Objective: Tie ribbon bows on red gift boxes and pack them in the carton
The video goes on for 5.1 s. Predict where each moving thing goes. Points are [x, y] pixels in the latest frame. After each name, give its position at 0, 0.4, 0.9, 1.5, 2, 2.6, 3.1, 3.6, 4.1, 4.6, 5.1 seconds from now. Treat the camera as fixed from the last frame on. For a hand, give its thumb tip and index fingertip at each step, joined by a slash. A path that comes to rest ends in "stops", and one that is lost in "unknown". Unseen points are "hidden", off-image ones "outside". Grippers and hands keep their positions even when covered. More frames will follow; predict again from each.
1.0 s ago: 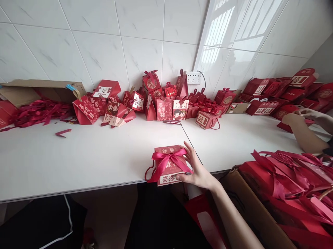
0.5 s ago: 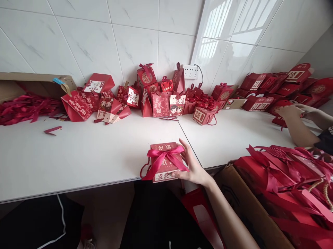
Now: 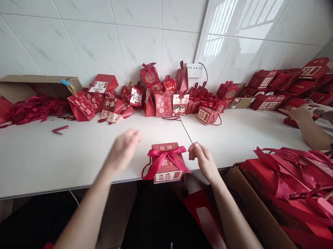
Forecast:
red gift box with ribbon bow and cord handle: [166, 163] [167, 162] [167, 162] [178, 165] [247, 175] outside outside outside hidden hidden hidden
right hand: [194, 143]/[190, 154] [180, 146]/[186, 158] [183, 176]/[183, 139] [179, 178]/[203, 146] [276, 201]/[269, 164] outside outside outside [284, 141]/[283, 142] [143, 125]/[144, 125] [111, 119]/[111, 121]

